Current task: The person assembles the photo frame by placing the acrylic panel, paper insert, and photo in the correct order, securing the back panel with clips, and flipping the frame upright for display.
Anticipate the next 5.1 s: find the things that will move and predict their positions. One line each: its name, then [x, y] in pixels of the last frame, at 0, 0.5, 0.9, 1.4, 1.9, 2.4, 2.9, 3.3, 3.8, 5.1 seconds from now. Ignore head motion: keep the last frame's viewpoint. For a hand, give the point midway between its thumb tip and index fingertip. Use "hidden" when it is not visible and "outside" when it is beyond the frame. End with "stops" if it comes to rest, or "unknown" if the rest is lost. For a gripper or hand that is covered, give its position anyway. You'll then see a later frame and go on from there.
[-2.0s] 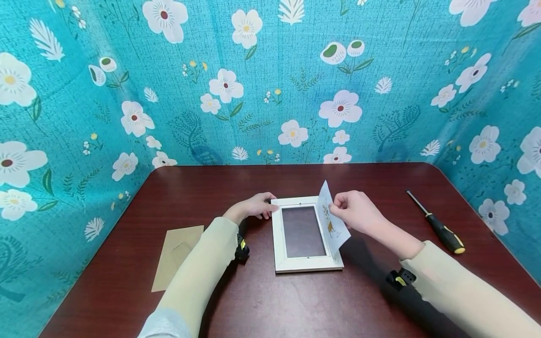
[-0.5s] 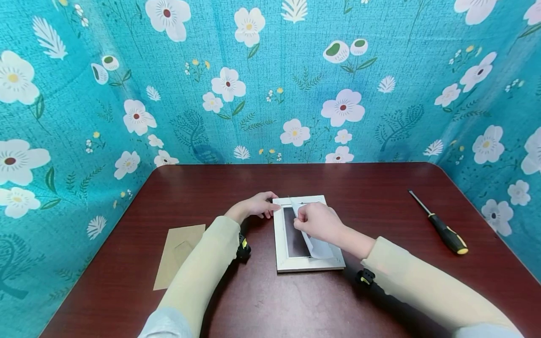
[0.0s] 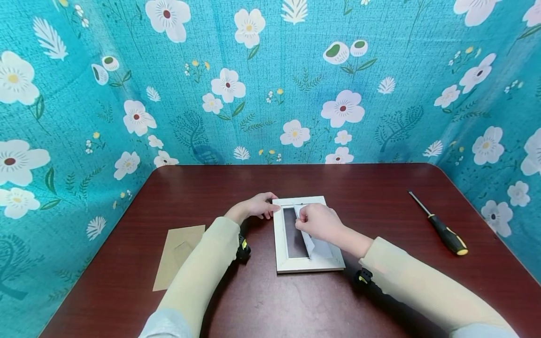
photo print with white back: [312, 239] [310, 240] [308, 238] [307, 234] [305, 231] stops
right hand: [307, 226] [299, 231] [297, 231] [292, 232] [299, 227] [305, 239] unknown

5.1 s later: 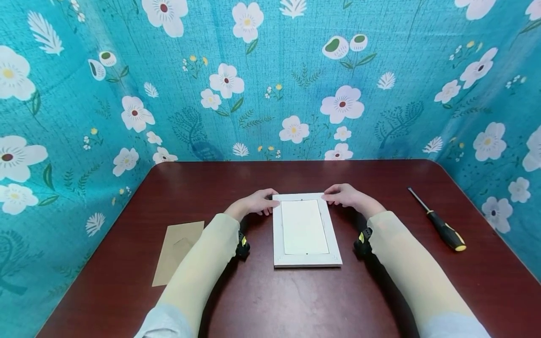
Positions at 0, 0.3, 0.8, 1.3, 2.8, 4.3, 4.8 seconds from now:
brown back panel with stand: [178, 251] [178, 251] [178, 251] [178, 251] [181, 253] [213, 231] [233, 222]
left hand: [284, 201] [282, 199] [260, 214] [201, 231] [187, 248] [214, 226] [235, 217]

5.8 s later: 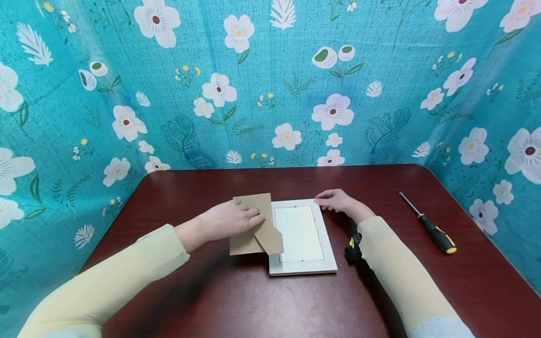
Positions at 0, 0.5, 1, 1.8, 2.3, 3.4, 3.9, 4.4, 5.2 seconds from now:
brown back panel with stand: [252, 223] [268, 223] [283, 223] [296, 228] [297, 231] stops
left hand: [258, 218] [274, 218] [290, 216] [304, 219] [305, 223] [302, 224] [303, 226] [302, 226] [276, 205]

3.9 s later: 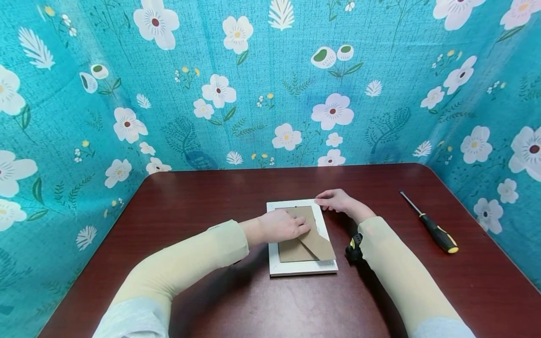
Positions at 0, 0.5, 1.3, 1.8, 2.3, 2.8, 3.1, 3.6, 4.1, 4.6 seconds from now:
left hand: [304, 227] [304, 227] [277, 206] stops
right hand: [320, 200] [321, 201] [320, 200] [320, 200] [320, 201] [321, 200] [330, 202] [375, 201] [421, 209] [427, 217]

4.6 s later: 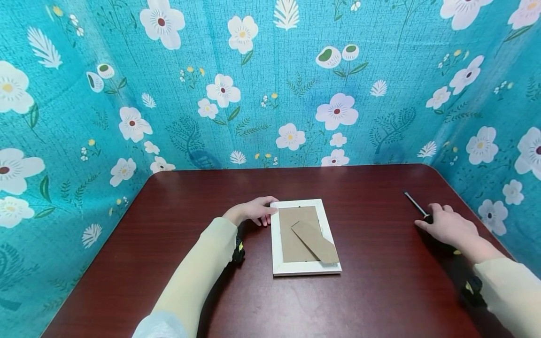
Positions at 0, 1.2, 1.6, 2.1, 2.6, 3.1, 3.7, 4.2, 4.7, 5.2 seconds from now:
black and yellow screwdriver: [434, 224] hidden [435, 224] [431, 214] [412, 214] [391, 225] [373, 239] [365, 246] stops

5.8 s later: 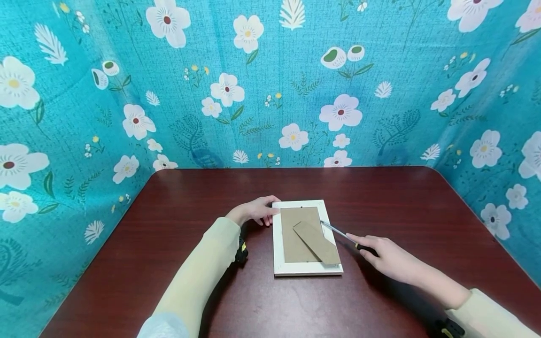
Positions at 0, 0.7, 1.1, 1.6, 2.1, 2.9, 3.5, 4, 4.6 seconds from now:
black and yellow screwdriver: [364, 249] [364, 248] [360, 247] [358, 244] [358, 228] [340, 219] [340, 221] [341, 226] [339, 229]
right hand: [358, 243] [357, 243] [356, 244] [356, 244] [354, 231] [336, 219] [335, 221] [335, 224] [339, 228]

